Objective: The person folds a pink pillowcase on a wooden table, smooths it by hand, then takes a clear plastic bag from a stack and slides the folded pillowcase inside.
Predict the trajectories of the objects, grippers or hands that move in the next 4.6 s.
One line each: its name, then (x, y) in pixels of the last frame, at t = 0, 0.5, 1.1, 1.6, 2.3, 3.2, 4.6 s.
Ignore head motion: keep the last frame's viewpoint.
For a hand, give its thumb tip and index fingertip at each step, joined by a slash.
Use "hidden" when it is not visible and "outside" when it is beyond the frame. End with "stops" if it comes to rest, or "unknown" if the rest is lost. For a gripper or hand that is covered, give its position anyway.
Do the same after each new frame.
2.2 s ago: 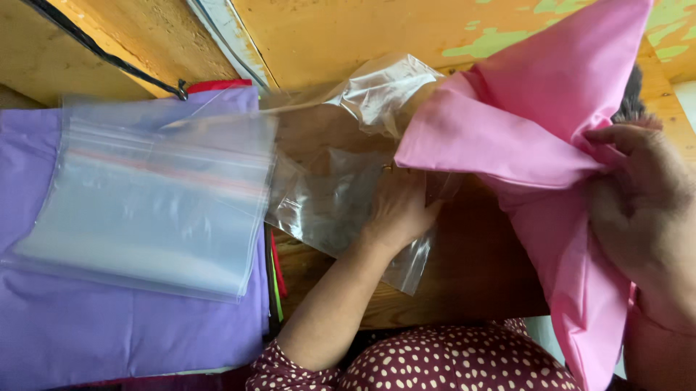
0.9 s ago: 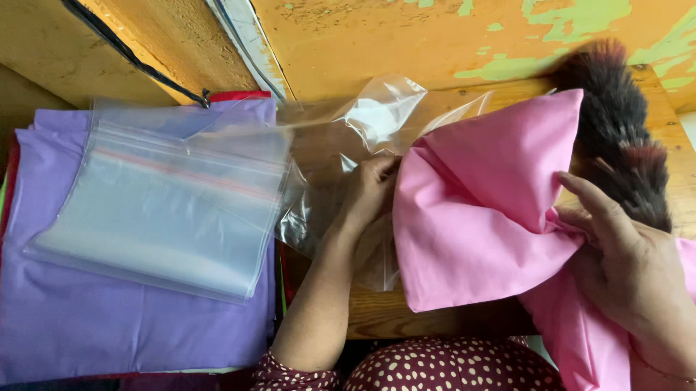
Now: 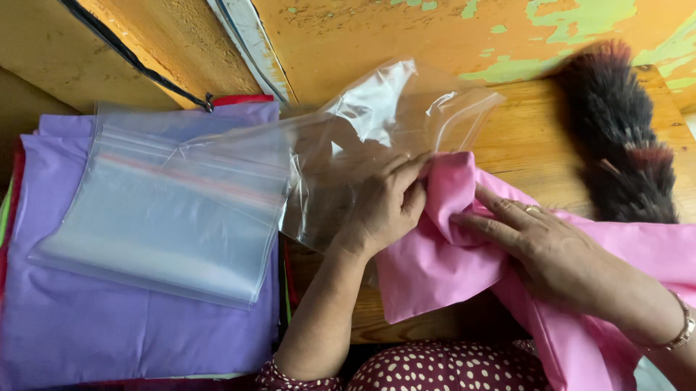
pink pillowcase: (506, 261) (524, 272) (519, 242) (528, 233) (530, 230) (537, 213) (542, 210)
clear plastic zip bag: (348, 152) (369, 149) (362, 142) (361, 152) (365, 147) (367, 158) (383, 193)
left hand: (421, 179)/(434, 152) (446, 204)/(476, 183) (422, 186)/(435, 168) (430, 209)/(442, 160) (466, 216)/(471, 159) (458, 182)/(440, 127) (476, 202)/(463, 135)
right hand: (512, 249)/(457, 217) (475, 228)/(456, 205) (451, 262)/(448, 188) (490, 175)/(480, 161) (449, 209)/(447, 170) (475, 200)/(478, 199) (482, 211)/(465, 185)

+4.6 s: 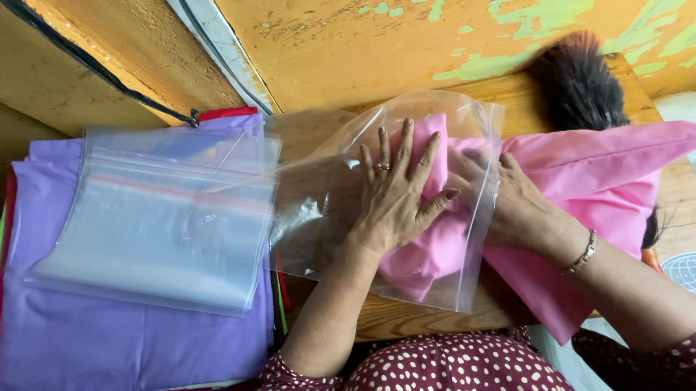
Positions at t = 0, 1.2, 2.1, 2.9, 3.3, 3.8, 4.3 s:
pink pillowcase: (517, 201) (465, 205) (448, 182) (397, 180) (389, 193) (416, 191) (384, 194)
clear plastic zip bag: (364, 195) (346, 196) (341, 181) (325, 181) (320, 181) (353, 175) (344, 166)
left hand: (453, 197)/(436, 134) (439, 202)/(421, 147) (466, 213)/(434, 149) (463, 216)/(439, 146) (477, 236)/(462, 161) (464, 208)/(449, 149) (458, 206)/(450, 159)
right hand: (461, 206)/(443, 182) (463, 254)/(496, 151) (482, 203)/(478, 175) (483, 190)/(480, 174) (477, 200)/(461, 182) (504, 204)/(484, 184) (454, 219)/(458, 201)

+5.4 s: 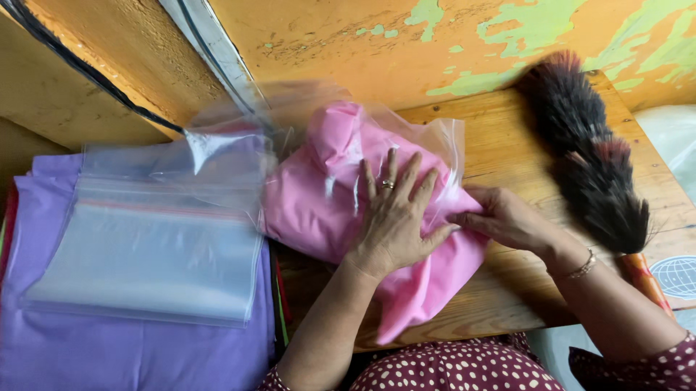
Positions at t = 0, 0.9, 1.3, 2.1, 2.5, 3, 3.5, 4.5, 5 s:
pink pillowcase: (375, 212) (424, 215) (426, 192) (413, 190) (396, 191) (395, 188) (400, 184) (374, 171) (371, 167)
clear plastic zip bag: (343, 174) (370, 184) (377, 177) (371, 173) (369, 170) (368, 176) (373, 173) (357, 166) (355, 163)
left hand: (456, 230)/(434, 170) (430, 195)/(394, 147) (437, 204)/(408, 151) (461, 225)/(448, 176) (473, 236)/(461, 173) (474, 248)/(467, 191) (468, 234)/(444, 186) (467, 251)/(450, 174) (441, 234)/(447, 190)
right hand: (453, 219)/(448, 207) (513, 208)/(556, 156) (446, 286)/(453, 252) (478, 256)/(459, 228) (481, 208)/(479, 203) (483, 174)/(516, 118) (493, 158)/(519, 165) (464, 220)/(452, 172) (478, 171)/(477, 176)

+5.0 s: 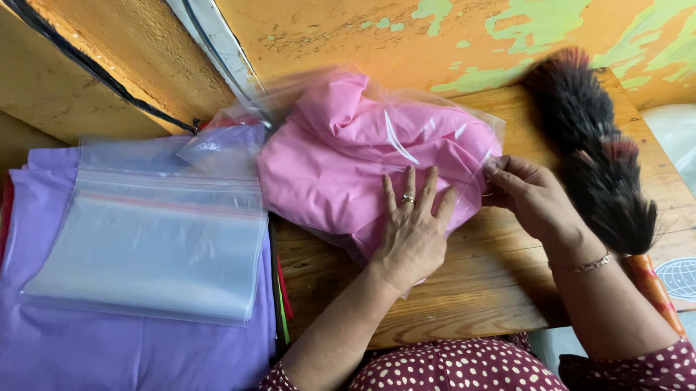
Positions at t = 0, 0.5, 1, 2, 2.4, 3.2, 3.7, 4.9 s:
pink pillowcase: (375, 165) (380, 163) (384, 165) (387, 182) (379, 179) (388, 183) (394, 189) (394, 191)
clear plastic zip bag: (359, 161) (366, 160) (366, 164) (378, 177) (381, 177) (384, 180) (391, 186) (402, 188)
left hand: (446, 234)/(453, 189) (465, 217)/(464, 180) (444, 217)/(436, 167) (465, 236)/(429, 161) (478, 248)/(446, 161) (460, 224)/(438, 162) (445, 222)/(414, 156) (479, 248)/(443, 188)
right hand: (485, 170)/(483, 176) (470, 234)/(435, 213) (489, 197)/(466, 241) (491, 191)/(492, 216) (515, 185)/(462, 183) (526, 159)/(558, 154) (511, 173)/(519, 180) (570, 162)/(553, 134)

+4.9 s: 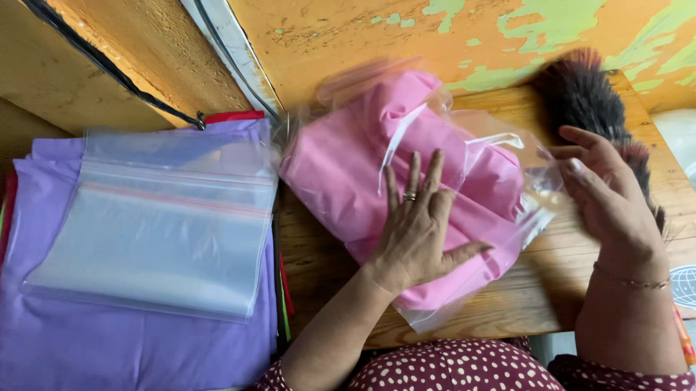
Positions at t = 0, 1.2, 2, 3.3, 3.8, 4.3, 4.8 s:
pink pillowcase: (400, 190) (377, 184) (403, 192) (435, 194) (437, 199) (439, 205) (434, 202)
clear plastic zip bag: (408, 187) (404, 196) (405, 197) (430, 196) (434, 202) stops
left hand: (486, 250)/(450, 188) (447, 199)/(410, 147) (470, 221)/(440, 156) (484, 237)/(470, 173) (490, 249)/(473, 176) (450, 200)/(407, 148) (454, 204)/(416, 143)
right hand: (580, 165)/(563, 136) (455, 290)/(441, 260) (486, 210)/(510, 194) (469, 99)/(470, 113) (470, 125)/(470, 129) (466, 179)/(457, 153) (471, 181)/(463, 156)

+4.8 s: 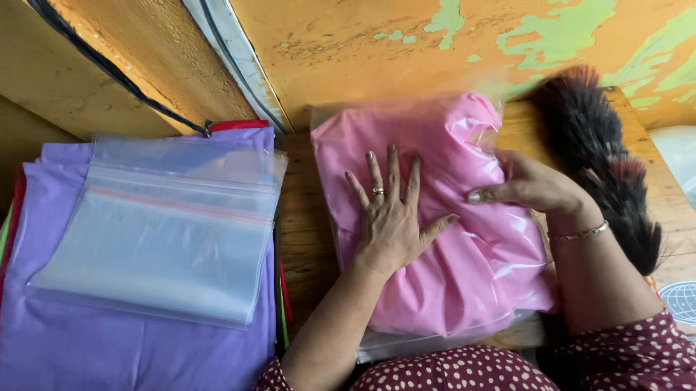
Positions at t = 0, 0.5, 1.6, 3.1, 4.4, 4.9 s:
pink pillowcase: (433, 215) (433, 215) (428, 213) (434, 200) (432, 208) (432, 214)
clear plastic zip bag: (432, 220) (432, 220) (426, 218) (438, 205) (432, 213) (430, 219)
left hand: (453, 217)/(417, 156) (458, 225)/(420, 158) (429, 213)/(388, 162) (411, 203)/(400, 164) (428, 232)/(393, 173) (430, 230)/(396, 171)
right hand: (470, 196)/(462, 170) (472, 195)/(472, 192) (437, 200)/(459, 152) (428, 289)/(400, 210) (426, 239)/(431, 189) (471, 178)/(499, 167)

